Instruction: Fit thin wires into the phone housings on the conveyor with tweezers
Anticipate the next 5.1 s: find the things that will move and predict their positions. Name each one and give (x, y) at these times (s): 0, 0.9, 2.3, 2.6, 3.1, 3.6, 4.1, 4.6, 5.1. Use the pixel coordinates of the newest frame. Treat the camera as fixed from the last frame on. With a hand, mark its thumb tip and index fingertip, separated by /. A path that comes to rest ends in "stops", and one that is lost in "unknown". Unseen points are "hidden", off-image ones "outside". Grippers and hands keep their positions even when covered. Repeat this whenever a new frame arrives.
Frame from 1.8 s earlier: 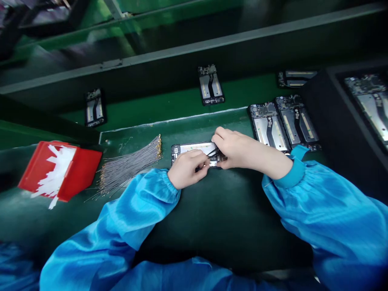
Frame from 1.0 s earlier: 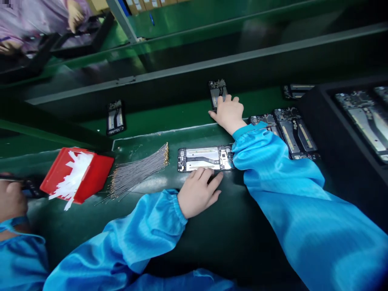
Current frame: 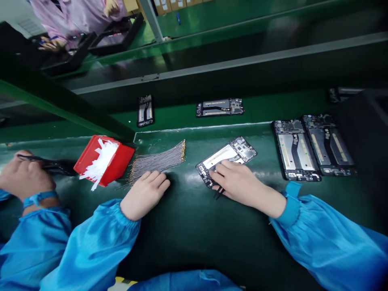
black phone housing: (226, 162) (239, 163) (239, 165) (235, 165) (226, 164) stops
black tweezers: (219, 192) (231, 160) (279, 154) (281, 159) (279, 177) (279, 178) (275, 189) (253, 173) (252, 170)
left hand: (166, 184)/(168, 186) (208, 167)/(208, 170) (206, 172)/(209, 172) (224, 184)/(223, 186) (236, 178)/(235, 180) (238, 180)/(237, 182) (238, 180)/(237, 182) (240, 174)/(235, 176) (235, 183)/(243, 182)
right hand: (216, 183)/(214, 176) (221, 165)/(217, 162) (262, 158)/(261, 159) (269, 165)/(269, 166) (260, 180)/(261, 177) (260, 180)/(257, 176) (258, 188)/(253, 185) (250, 176)/(238, 155) (248, 175)/(238, 153)

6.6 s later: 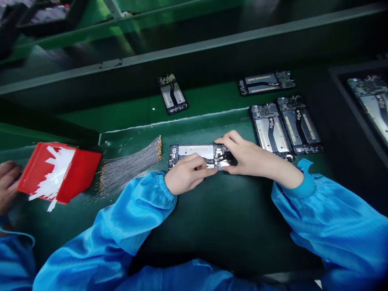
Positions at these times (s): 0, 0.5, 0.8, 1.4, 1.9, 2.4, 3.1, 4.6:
black phone housing: (200, 157) (199, 156) (198, 157) (198, 158) (196, 157) (195, 157) (195, 158) (188, 99)
black phone housing: (172, 94) (172, 94) (172, 94) (172, 94) (172, 94) (172, 94) (172, 94) (225, 124)
black tweezers: (226, 156) (222, 155) (221, 155) (219, 153) (212, 152) (211, 154) (208, 155) hidden
left hand: (207, 172)/(217, 171) (209, 174)/(216, 172) (209, 174)/(215, 172) (206, 172)/(213, 174) (205, 171)/(211, 172) (203, 166)/(204, 169) (202, 171)/(204, 175) (154, 155)/(153, 150)
right hand: (226, 166)/(215, 145) (224, 167)/(215, 145) (222, 167)/(214, 146) (219, 167)/(215, 146) (218, 165)/(214, 148) (215, 165)/(213, 148) (216, 165)/(210, 149) (218, 153)/(232, 131)

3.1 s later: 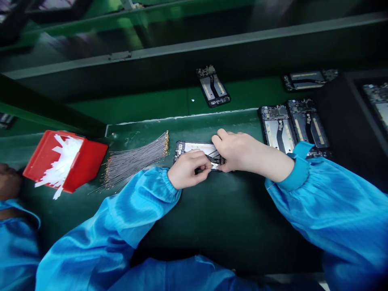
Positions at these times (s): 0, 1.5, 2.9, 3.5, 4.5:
black phone housing: (202, 155) (249, 90) stops
black phone housing: (213, 86) (236, 124) (223, 149) stops
left hand: (208, 169)/(210, 172) (161, 150)/(160, 144) (191, 159)/(192, 161) stops
right hand: (222, 164)/(217, 147) (225, 152)/(240, 130) (202, 155)/(198, 153) (205, 155)/(201, 152) (206, 155)/(202, 152)

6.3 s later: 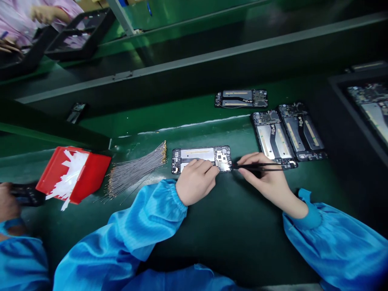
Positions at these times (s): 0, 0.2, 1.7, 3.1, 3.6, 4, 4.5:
black tweezers: (257, 167) (257, 165) (230, 162) (227, 159) (224, 157) (221, 157) (217, 154)
left hand: (214, 174)/(212, 175) (216, 173)/(213, 175) (215, 167)/(218, 166) (208, 175)/(218, 174) (208, 176)/(217, 174) (208, 174)/(215, 173) (208, 175)/(214, 177)
right hand: (241, 170)/(244, 167) (240, 170)/(241, 166) (230, 167)/(214, 149) (228, 168)/(215, 148) (225, 168)/(215, 150) (222, 169)/(215, 149) (220, 167)/(214, 147)

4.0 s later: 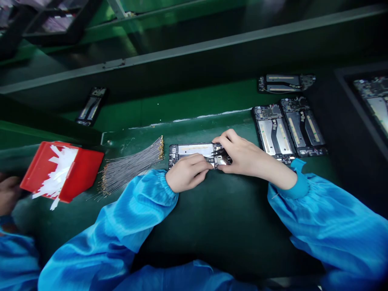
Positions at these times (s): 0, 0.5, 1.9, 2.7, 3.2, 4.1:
black phone housing: (199, 156) (198, 156) (198, 156) (197, 156) (249, 81) (249, 81)
black phone housing: (273, 133) (273, 133) (273, 133) (273, 133) (272, 132) (231, 156)
black tweezers: (221, 153) (216, 150) (211, 156) (209, 157) hidden hidden
left hand: (207, 170)/(214, 170) (207, 171)/(213, 173) (201, 174)/(209, 159) (196, 167)/(203, 153) (148, 186)/(152, 178) (187, 160)/(188, 162)
right hand: (221, 165)/(214, 145) (219, 163)/(213, 142) (218, 162)/(213, 153) (213, 164)/(213, 146) (260, 145)/(275, 141) (215, 169)/(205, 158)

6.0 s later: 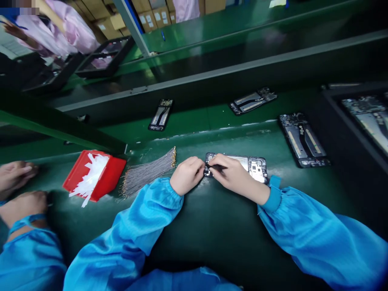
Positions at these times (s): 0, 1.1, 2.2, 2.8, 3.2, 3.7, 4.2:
black phone housing: (236, 168) (236, 169) (220, 168) (213, 165) stops
black tweezers: (217, 167) (219, 167) (266, 167) (263, 177) (262, 177) (262, 189) (242, 170)
left hand: (203, 167)/(203, 171) (203, 168)/(204, 171) (214, 183)/(211, 184) (225, 181)/(223, 183) (223, 182)/(221, 184) (223, 182)/(222, 184) (222, 175)/(225, 176)
right hand: (213, 169)/(210, 169) (213, 169)/(210, 168) (255, 173)/(251, 170) (248, 179)/(251, 179) (248, 180)/(245, 177) (246, 187)/(241, 186) (242, 175)/(229, 160)

